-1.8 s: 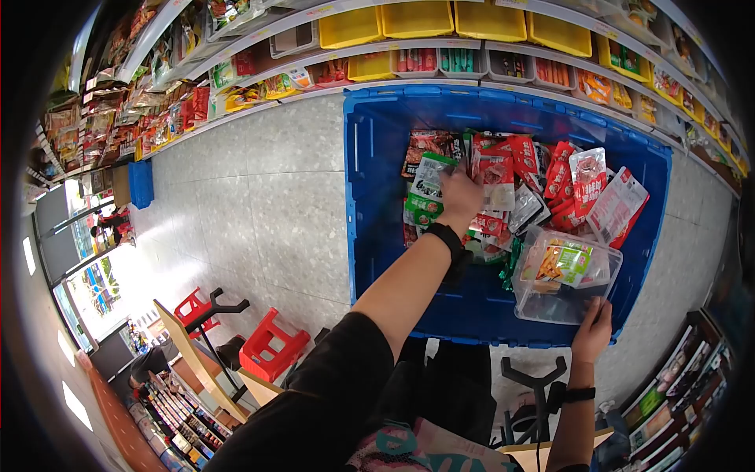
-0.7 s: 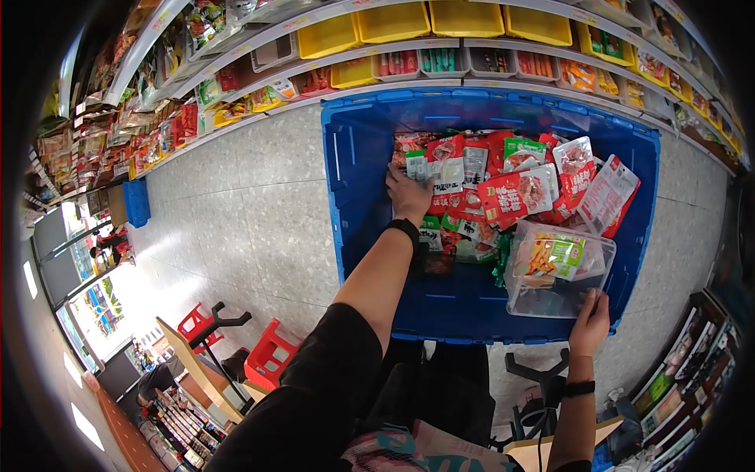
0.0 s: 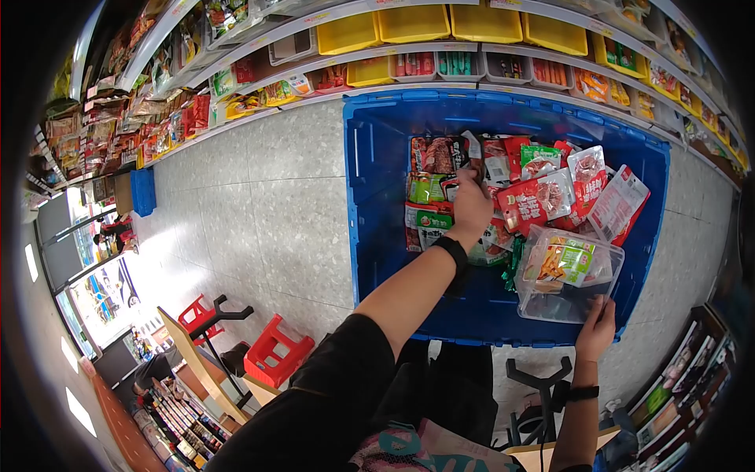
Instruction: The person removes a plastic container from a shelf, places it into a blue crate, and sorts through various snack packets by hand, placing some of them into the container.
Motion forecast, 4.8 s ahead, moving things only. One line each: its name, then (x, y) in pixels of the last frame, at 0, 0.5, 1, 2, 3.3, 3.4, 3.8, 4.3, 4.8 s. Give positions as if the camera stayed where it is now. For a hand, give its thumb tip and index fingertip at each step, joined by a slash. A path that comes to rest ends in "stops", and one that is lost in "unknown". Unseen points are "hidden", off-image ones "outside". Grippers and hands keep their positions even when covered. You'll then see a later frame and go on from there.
clear plastic container: (569, 276) (569, 276) (568, 277) (569, 279) (567, 280) (568, 280) (568, 280) (567, 278) (597, 273)
lime green and orange snack packet: (426, 189) (452, 209) (439, 205) (564, 268) (560, 270) (560, 270) (560, 270) (560, 270) hidden
bunch of lime green snack packets: hidden hidden hidden hidden (419, 187) (419, 187) (433, 215) (437, 222) (546, 274)
left hand: (485, 184)/(471, 175) (445, 181)/(430, 164) (429, 214)/(423, 201) (543, 326)/(553, 305) (443, 214)/(429, 181) (444, 215)/(429, 182) (447, 223)/(434, 221) (444, 230)/(433, 212) (546, 290)/(551, 259)

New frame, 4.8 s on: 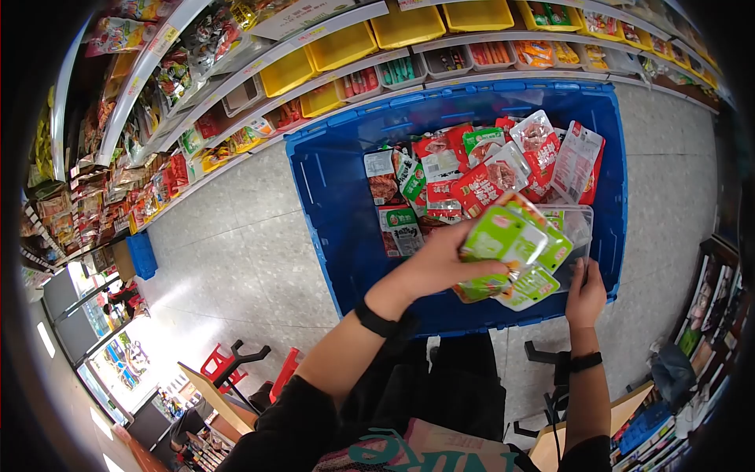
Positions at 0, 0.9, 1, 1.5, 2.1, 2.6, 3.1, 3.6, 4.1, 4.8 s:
clear plastic container: (571, 236) (548, 247) (549, 248) (553, 251) (540, 249) stops
bunch of lime green snack packets: (513, 250) (527, 262) (528, 263) (523, 226) (531, 242) stops
left hand: (499, 266)/(501, 235) (510, 251)/(516, 229) (514, 248)/(524, 225) (562, 260)/(577, 233) (405, 232)/(402, 212) (402, 234)/(403, 225) (398, 238)/(403, 230) (403, 265)/(405, 258) (429, 260)/(439, 247) (431, 241)/(427, 230)

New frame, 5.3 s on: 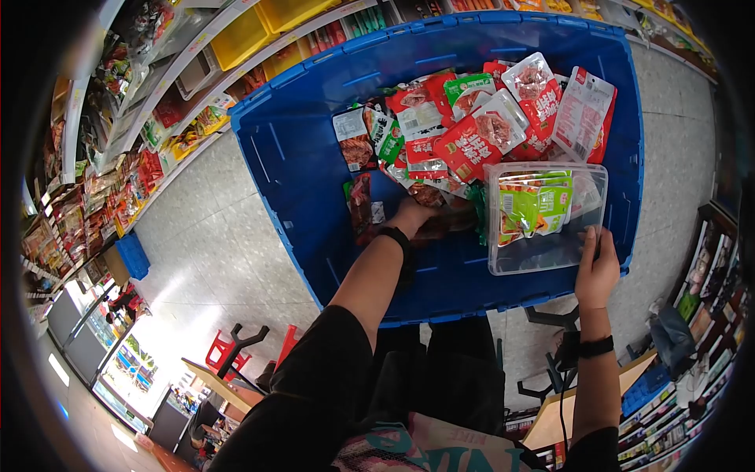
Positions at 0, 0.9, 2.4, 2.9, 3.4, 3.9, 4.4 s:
pale green and white snack packet: hidden (416, 252) (420, 189) hidden hidden hidden hidden
red snack packets with white label: (416, 113) (416, 113) (416, 113) (412, 143) (383, 189) (410, 228) (408, 234)
left hand: (447, 211)/(435, 200) (411, 250)/(406, 241) (418, 124)/(420, 139) (406, 154)/(404, 159) (362, 211)/(354, 208) (396, 254)/(395, 236) (380, 134)/(382, 100)

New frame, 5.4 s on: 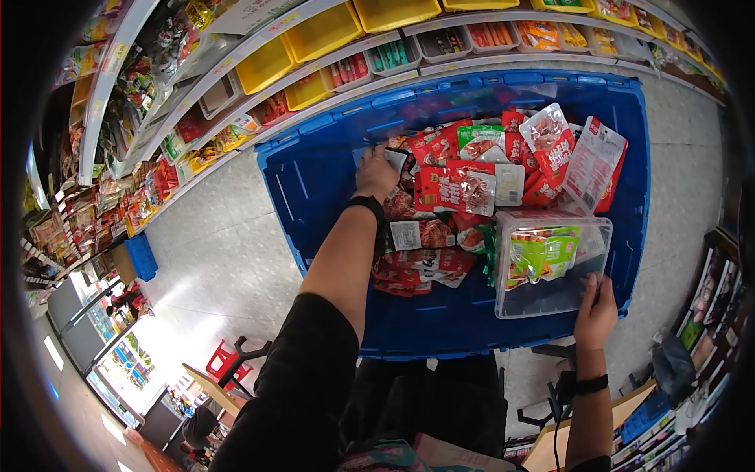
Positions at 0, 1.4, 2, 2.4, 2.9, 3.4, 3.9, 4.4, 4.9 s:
lime green and orange snack packet: hidden (382, 160) (389, 172) (484, 241) (550, 259) stops
lime green and orange snack packet: hidden hidden hidden hidden hidden (368, 193) (390, 199) (397, 199) (390, 201)
left hand: (391, 163)/(384, 143) (386, 159)/(373, 154) (368, 185)/(359, 194) (457, 260)/(454, 239) (403, 200)/(387, 185) (413, 205)/(393, 183) (456, 242)/(444, 229) (382, 194)/(373, 177) (374, 205)/(371, 196)

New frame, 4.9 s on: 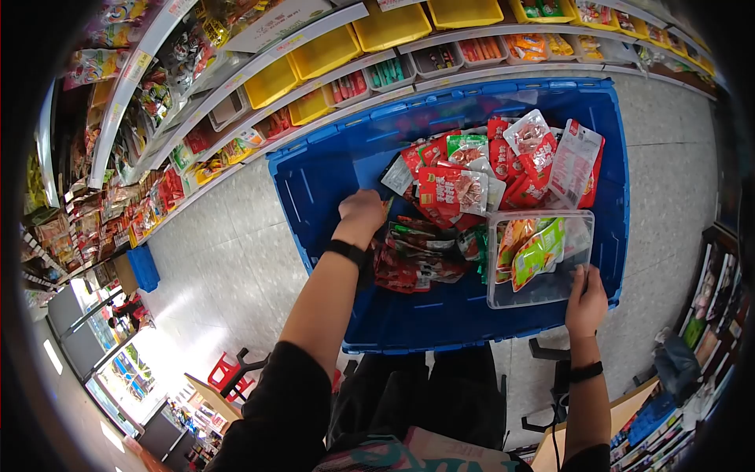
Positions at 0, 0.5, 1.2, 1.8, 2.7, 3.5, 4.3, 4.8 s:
lime green and orange snack packet: (388, 206) (524, 260) (541, 242) (529, 263) stops
left hand: (374, 210)/(371, 202) (499, 284)/(494, 251) (529, 300)/(547, 271) (421, 262)/(412, 228) (422, 261)/(411, 244) (421, 285)/(441, 271) (416, 269)/(421, 242) (429, 262)/(404, 224)

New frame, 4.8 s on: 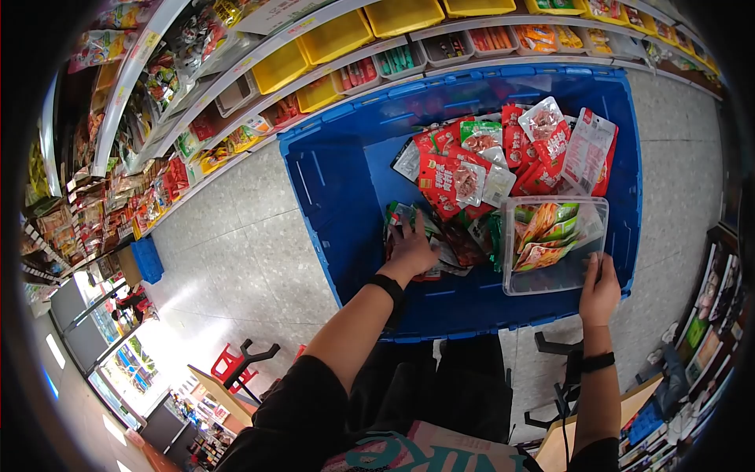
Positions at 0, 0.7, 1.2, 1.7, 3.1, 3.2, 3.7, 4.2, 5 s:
red and silver meat snack packet: (452, 181) (452, 181) (463, 180) (442, 181) (395, 159) (395, 159) (404, 149) (390, 159) (390, 159)
left hand: (441, 249)/(416, 210) (435, 243)/(411, 203) (451, 189)/(426, 170) (420, 182)/(408, 180) (440, 175)/(440, 175) (443, 163)/(437, 163) (399, 162)/(396, 161) (462, 189)/(485, 153) (435, 144)/(437, 137)

